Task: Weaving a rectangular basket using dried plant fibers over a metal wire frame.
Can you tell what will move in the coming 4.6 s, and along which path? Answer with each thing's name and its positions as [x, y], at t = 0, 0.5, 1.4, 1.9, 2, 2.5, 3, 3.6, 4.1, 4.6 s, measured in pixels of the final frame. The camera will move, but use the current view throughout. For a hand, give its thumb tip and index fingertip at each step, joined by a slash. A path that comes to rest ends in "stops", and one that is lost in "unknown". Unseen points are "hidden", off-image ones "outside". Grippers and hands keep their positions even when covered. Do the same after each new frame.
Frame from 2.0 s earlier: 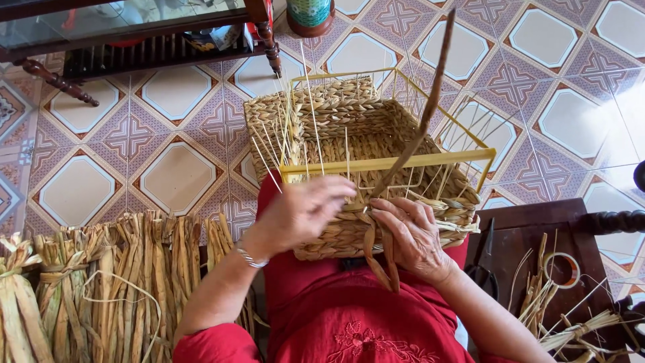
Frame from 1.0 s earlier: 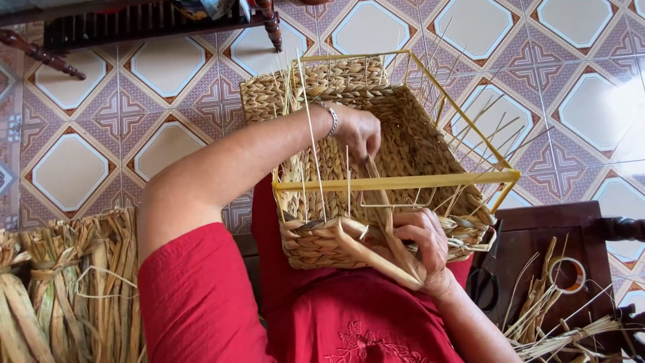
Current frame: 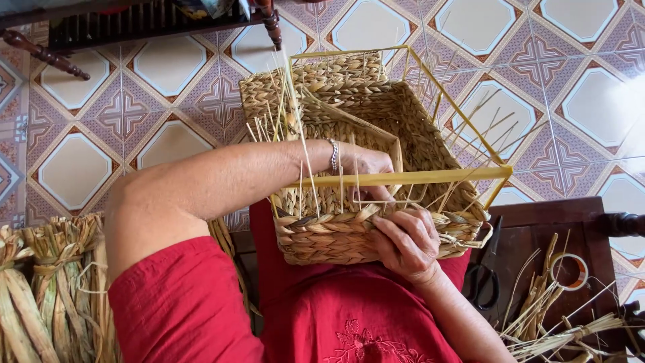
woven basket on yellow wire frame: [373, 173] [371, 177] [371, 171] [363, 168] [364, 169] [370, 164] [374, 166] [373, 161] stops
dried fiber strand: [388, 141] [447, 131] [440, 207] [424, 202] [438, 189] [442, 209] [445, 227] [491, 222] [494, 218] [488, 228]
left hand: [387, 209]/[376, 202] [397, 202]/[418, 197] [264, 159]/[271, 156] [408, 205]/[405, 194] [404, 215]/[405, 203] [389, 234]/[411, 216] [360, 196]/[369, 178] [367, 194]/[376, 189] [403, 185]/[387, 189] [387, 195]/[396, 181]
right hand: [375, 226]/[379, 218] [444, 207]/[448, 194] [425, 251]/[418, 234] [433, 234]/[428, 228] [445, 223]/[440, 216] [363, 214]/[367, 209] [468, 246]/[470, 240] [547, 260]/[562, 261] [520, 237]/[547, 229] [424, 219]/[429, 210]

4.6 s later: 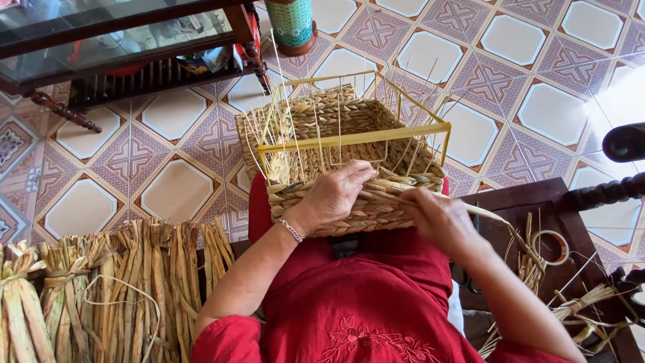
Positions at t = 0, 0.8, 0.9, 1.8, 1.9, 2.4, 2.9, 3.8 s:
dried fiber strand: [459, 206] [398, 182] [395, 181] [382, 177] [380, 176] [404, 209] [503, 201] [400, 192]
left hand: [366, 188]/[372, 173] [379, 192]/[378, 177] [374, 193]/[375, 183] [375, 173]/[368, 168] [375, 174]/[368, 169] [375, 176]/[381, 162] [388, 200]/[392, 182] [373, 173]/[372, 173]
right hand: [402, 207]/[405, 198] [399, 181]/[407, 175] [393, 188]/[405, 177] [368, 190]/[375, 185] [374, 188]/[380, 185] [412, 220]/[419, 210] [420, 183]/[426, 178] [412, 193]/[426, 189]

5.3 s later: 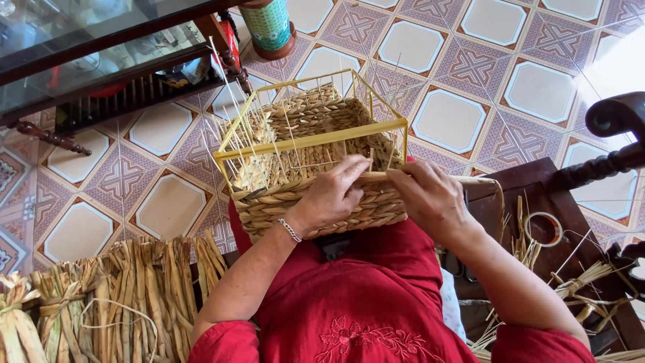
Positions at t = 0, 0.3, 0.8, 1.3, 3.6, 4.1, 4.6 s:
dried fiber strand: [388, 176] [383, 170] [387, 185] [399, 189] [410, 189] [467, 217] [384, 185]
long pale dried fiber strand: hidden hidden hidden hidden [394, 158] [457, 174] [419, 168]
left hand: [361, 188]/[369, 164] [377, 186]/[372, 174] [368, 174]/[365, 169] [273, 201]/[265, 202] [363, 178]/[357, 157] [361, 184]/[359, 175] [367, 157]/[366, 133]
right hand: [397, 188]/[390, 173] [392, 165]/[393, 162] [390, 178]/[412, 175] [412, 174]/[418, 171] [493, 140]/[489, 135] [371, 173]/[378, 166] [395, 183]/[403, 173]

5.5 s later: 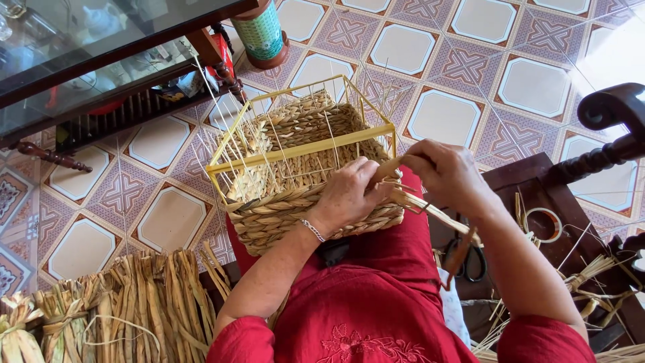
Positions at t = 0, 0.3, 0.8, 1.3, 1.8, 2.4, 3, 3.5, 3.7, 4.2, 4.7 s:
dried fiber strand: [433, 210] [425, 202] [414, 194] [443, 180] [441, 184] [424, 179] [417, 180] [422, 184] [426, 186] [424, 193] [433, 202]
long pale dried fiber strand: [391, 166] [400, 166] [409, 180] [436, 209] [440, 206] [459, 129] [460, 76] [443, 113] [433, 122] [429, 159] [367, 153]
left hand: [390, 187]/[378, 173] [377, 182]/[375, 176] [379, 165]/[373, 169] [379, 161]/[377, 147] [378, 178]/[385, 163] [387, 164]/[383, 155] [379, 161]/[372, 160] [389, 172]/[385, 163] [392, 176]/[387, 165] [399, 162]/[396, 126] [338, 149]/[345, 154]
right hand: [407, 160]/[411, 153] [399, 167]/[407, 157] [418, 185]/[425, 182] [466, 206]/[488, 174] [452, 219]/[444, 195] [424, 196]/[432, 168] [413, 157]/[414, 151] [395, 156]/[384, 143] [398, 155]/[390, 140] [397, 164]/[394, 150] [414, 157]/[413, 144]

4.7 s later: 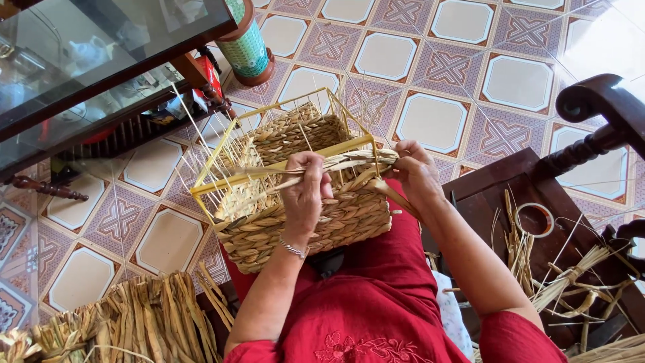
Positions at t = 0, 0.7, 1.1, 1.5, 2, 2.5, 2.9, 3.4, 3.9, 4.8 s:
dried fiber strand: [398, 200] [398, 200] [398, 200] [396, 202] [412, 205] [428, 203] [466, 148] [382, 87] [375, 128] [314, 197]
long pale dried fiber strand: [348, 161] [407, 139] [448, 175] [442, 159] [468, 217] [385, 275] [380, 277] [378, 289] [380, 290] [393, 283]
left hand: [317, 160]/[325, 164] [305, 171]/[294, 153] [333, 186]/[328, 174] [362, 177]/[370, 172] [377, 197]/[377, 172] [371, 201]/[370, 189] [363, 199]/[365, 191] [364, 205]/[371, 190] [368, 171]/[360, 162] [348, 221]/[346, 212]
right hand: [396, 161]/[393, 148] [440, 161]/[435, 161] [510, 170]/[483, 165] [397, 164]/[387, 160] [389, 189]/[392, 182] [388, 213]/[390, 208] [389, 169]/[383, 165] [375, 163]/[379, 148] [375, 160]/[363, 164] [387, 210]/[377, 200]

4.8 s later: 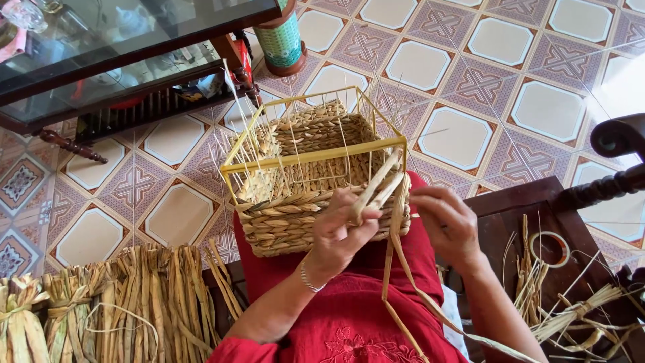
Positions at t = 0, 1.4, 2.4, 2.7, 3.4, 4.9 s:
dried fiber strand: [375, 187] [453, 213] [322, 208] [321, 208] [306, 195] [299, 199]
long pale dried fiber strand: [415, 287] [411, 261] [352, 259] [351, 259] [342, 258] [342, 258]
left hand: [377, 220]/[377, 211] [389, 181]/[379, 180] [330, 208]/[323, 206] [314, 217]/[311, 215] [252, 212]/[237, 213] [380, 242]/[383, 224]
right hand: [415, 215]/[407, 204] [399, 182]/[401, 174] [385, 183]/[384, 180] [386, 178]/[388, 175] [478, 226]/[480, 224] [421, 161]/[422, 156]

